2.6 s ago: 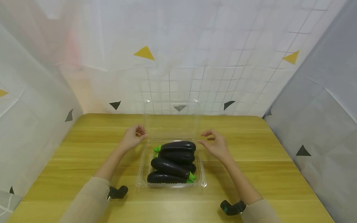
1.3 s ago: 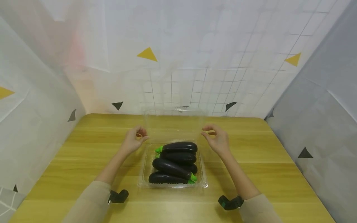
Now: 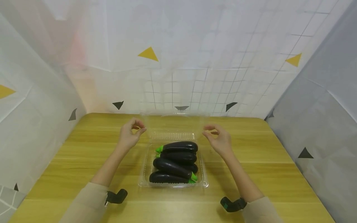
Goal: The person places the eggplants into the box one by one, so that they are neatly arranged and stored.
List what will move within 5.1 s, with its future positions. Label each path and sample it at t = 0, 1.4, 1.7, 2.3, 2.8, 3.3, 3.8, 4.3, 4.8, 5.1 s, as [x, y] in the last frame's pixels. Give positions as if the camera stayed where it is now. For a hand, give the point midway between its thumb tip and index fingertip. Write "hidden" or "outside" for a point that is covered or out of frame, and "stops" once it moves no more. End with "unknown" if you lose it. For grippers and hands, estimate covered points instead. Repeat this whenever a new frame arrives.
clear plastic clamshell box: [174, 149] [174, 151] [174, 151] [174, 155] [173, 161] stops
left hand: [148, 128] [146, 123] [146, 123] [143, 134] [142, 152] [142, 175] [142, 180] [148, 180] stops
right hand: [208, 131] [211, 128] [212, 129] [211, 139] [212, 157] [211, 178] [210, 186] stops

